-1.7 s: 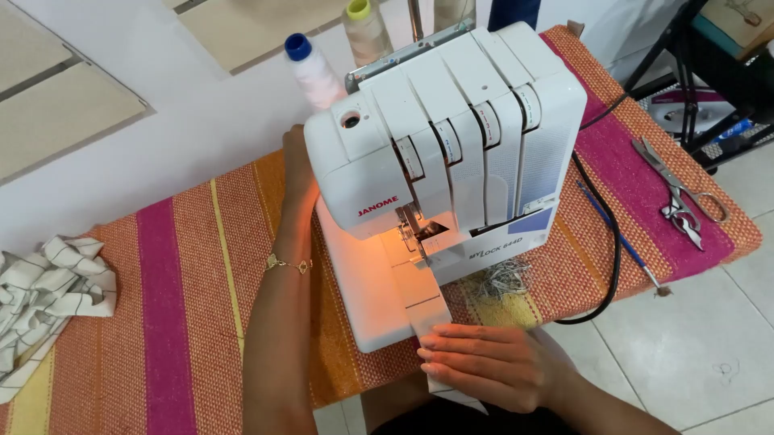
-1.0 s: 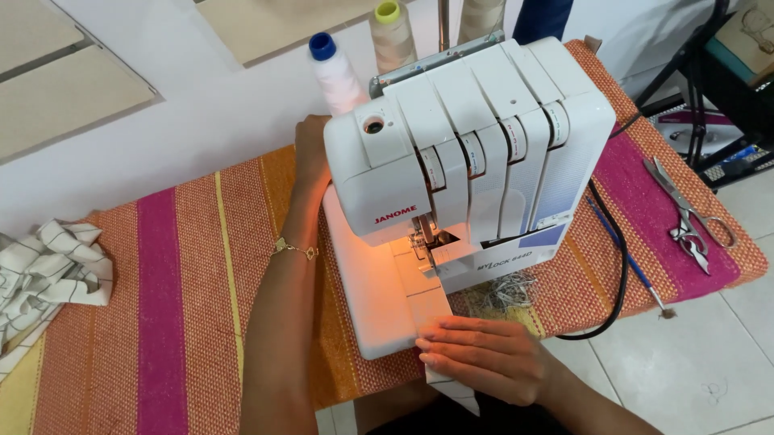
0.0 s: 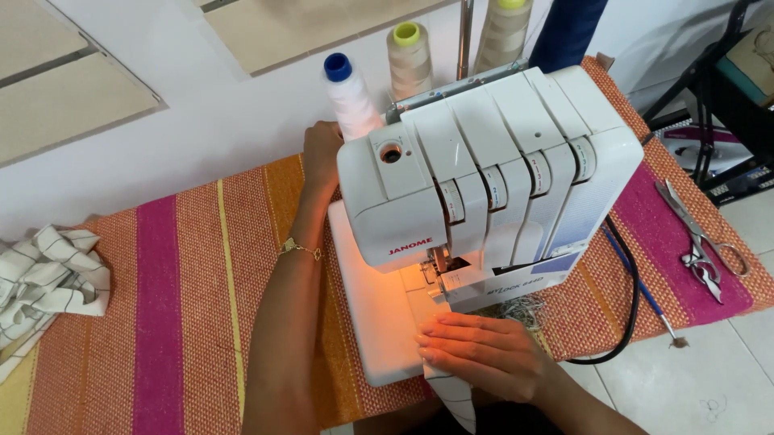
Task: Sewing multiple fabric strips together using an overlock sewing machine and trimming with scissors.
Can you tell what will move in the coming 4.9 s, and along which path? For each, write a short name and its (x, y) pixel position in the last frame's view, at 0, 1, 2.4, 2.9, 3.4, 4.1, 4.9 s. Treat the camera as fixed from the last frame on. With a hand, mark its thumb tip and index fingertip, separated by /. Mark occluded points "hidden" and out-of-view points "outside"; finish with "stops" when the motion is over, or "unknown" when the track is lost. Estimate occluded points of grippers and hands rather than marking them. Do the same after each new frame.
white checked fabric strip: (426, 302) (444, 362) (436, 353) stops
left hand: (349, 147)/(330, 146) (354, 136)/(328, 142) (462, 428)/(459, 396) outside/(462, 403) outside/(459, 409) outside/(470, 413) outside/(470, 418)
right hand: (437, 366)/(425, 352) (436, 326)/(420, 330) outside outside (529, 410)/(519, 420) (457, 385)/(472, 386) (574, 328)/(563, 341)

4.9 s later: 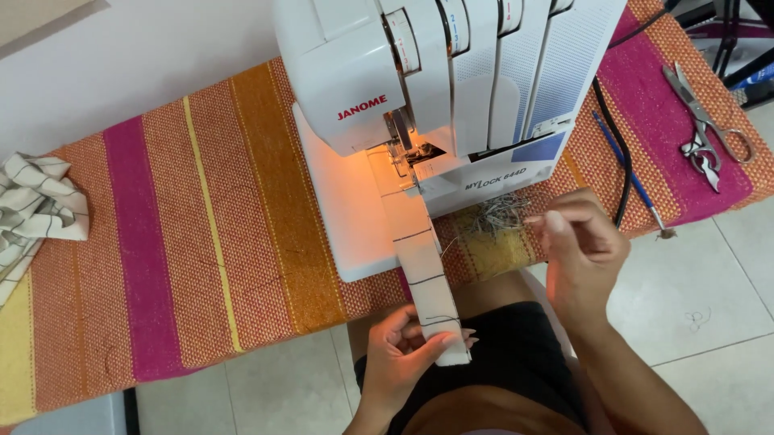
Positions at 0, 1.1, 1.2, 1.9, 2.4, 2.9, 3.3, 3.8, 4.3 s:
white checked fabric strip: (416, 251) (420, 256) (420, 257) (417, 256) (403, 250) (402, 245) (405, 243) (403, 237) (402, 231)
left hand: (453, 338)/(447, 313) (460, 350)/(460, 325) (460, 350)/(461, 334) (467, 389)/(452, 396) (350, 194)/(371, 169) (333, 192)/(368, 172) (334, 184)/(367, 168) (330, 174)/(362, 161) (327, 164)/(314, 186)
right hand: (551, 212)/(540, 228) (535, 198)/(561, 180) (543, 219)/(562, 220) (446, 375)/(436, 356) (432, 388)/(423, 362) (446, 376)/(428, 355) (443, 368)/(430, 349) (438, 360)/(427, 337) (428, 333)/(421, 319)

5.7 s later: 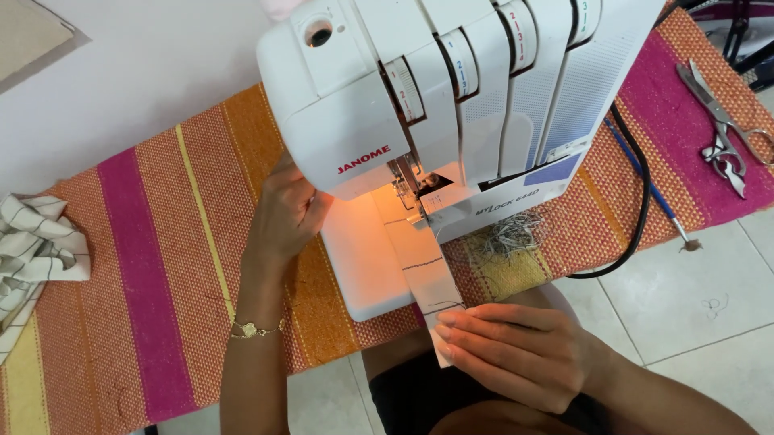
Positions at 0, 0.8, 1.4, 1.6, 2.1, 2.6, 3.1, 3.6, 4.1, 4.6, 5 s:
white checked fabric strip: (421, 263) (421, 257) (417, 247) (416, 245) (413, 239) (405, 233) (411, 241) (411, 240) (411, 240) (407, 234) (400, 233)
left hand: (326, 180)/(300, 208) (317, 169)/(300, 196) (312, 162)/(290, 188) (311, 162)/(289, 183) (300, 162)/(284, 178) (298, 136)/(314, 149) (394, 337)/(419, 284) (399, 350)/(422, 293) (391, 341)/(416, 283) (388, 336)/(414, 274) (356, 214)/(358, 165)
right hand: (462, 362)/(445, 346) (455, 339)/(439, 328) (439, 322)/(434, 313) (436, 314)/(429, 306) (435, 301)/(426, 292) (437, 293)/(426, 292) (451, 299)/(430, 289) (461, 304)/(441, 293) (441, 298)/(435, 288) (439, 286)/(434, 277) (428, 279)/(426, 279)

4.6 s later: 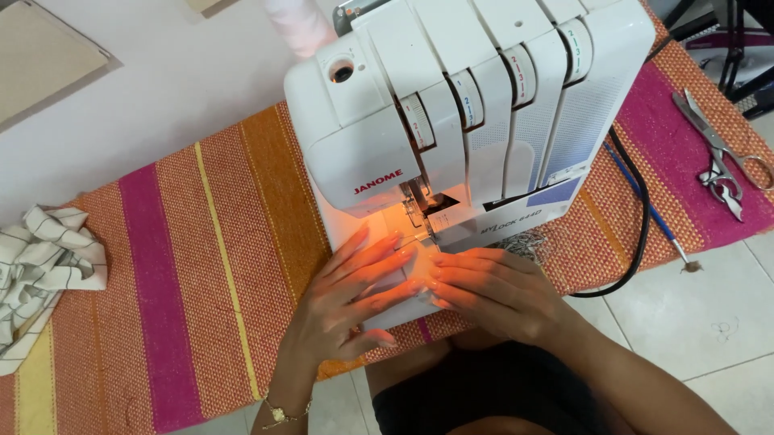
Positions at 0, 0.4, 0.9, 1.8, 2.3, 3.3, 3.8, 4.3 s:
white checked fabric strip: (411, 248) (405, 247) (408, 246) (402, 234) (400, 228) (396, 219) hidden hidden
left hand: (392, 344)/(418, 286) (363, 228)/(367, 182) (368, 213)/(376, 193) (349, 196)/(364, 165) (347, 190)/(360, 150) (344, 178)/(359, 149) (339, 174)/(341, 145) (335, 129)/(327, 138)
right hand: (441, 298)/(437, 289) (430, 290)/(429, 290) (436, 287)/(431, 277) (439, 279)/(429, 252) (439, 276)/(422, 244) (508, 264)/(505, 261) (505, 260)/(504, 262) (506, 262)/(499, 261)

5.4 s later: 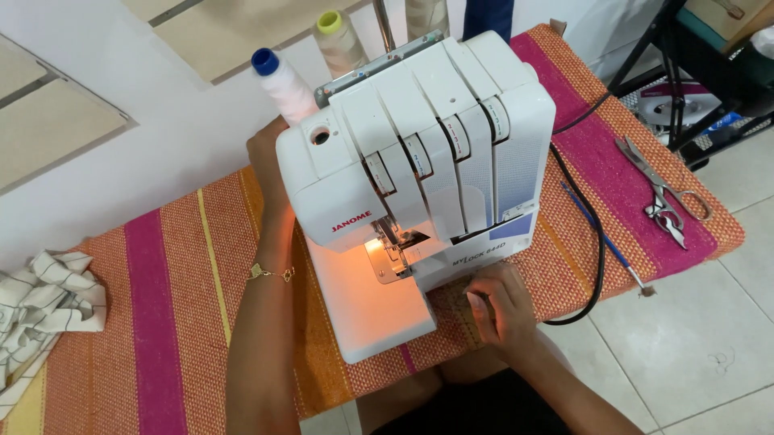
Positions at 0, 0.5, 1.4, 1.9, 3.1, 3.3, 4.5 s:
white checked fabric strip: hidden (268, 131) (304, 253) (303, 235) (293, 310) (296, 293) (297, 292)
metal scissors: (660, 191) (660, 191) (571, 286) (525, 335) (680, 286) (691, 190) (668, 190)
left hand: (297, 139)/(273, 141) (278, 131)/(281, 121) (334, 292)/(324, 278) (350, 271)/(344, 267) (333, 225)/(348, 207) (345, 214)/(358, 198) (293, 157)/(294, 147)

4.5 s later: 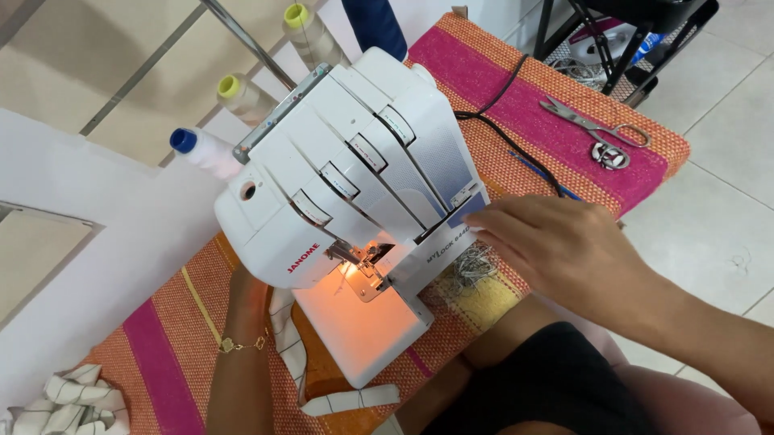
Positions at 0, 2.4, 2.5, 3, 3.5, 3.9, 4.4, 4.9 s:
white checked fabric strip: (289, 344) (299, 310) (299, 310) (299, 310) (299, 310) (299, 310) (306, 337) (302, 348)
left hand: (243, 220)/(242, 210) outside outside (243, 417)/(244, 416) outside (454, 286)/(465, 294) (294, 383)/(281, 350) (276, 416)/(282, 404)
right hand: (481, 240)/(473, 223) (554, 273)/(529, 270) (514, 343)/(475, 309) (493, 365)/(461, 342) outside/(414, 424) (486, 241)/(477, 234) (537, 224)/(536, 202) (266, 417)/(235, 393)

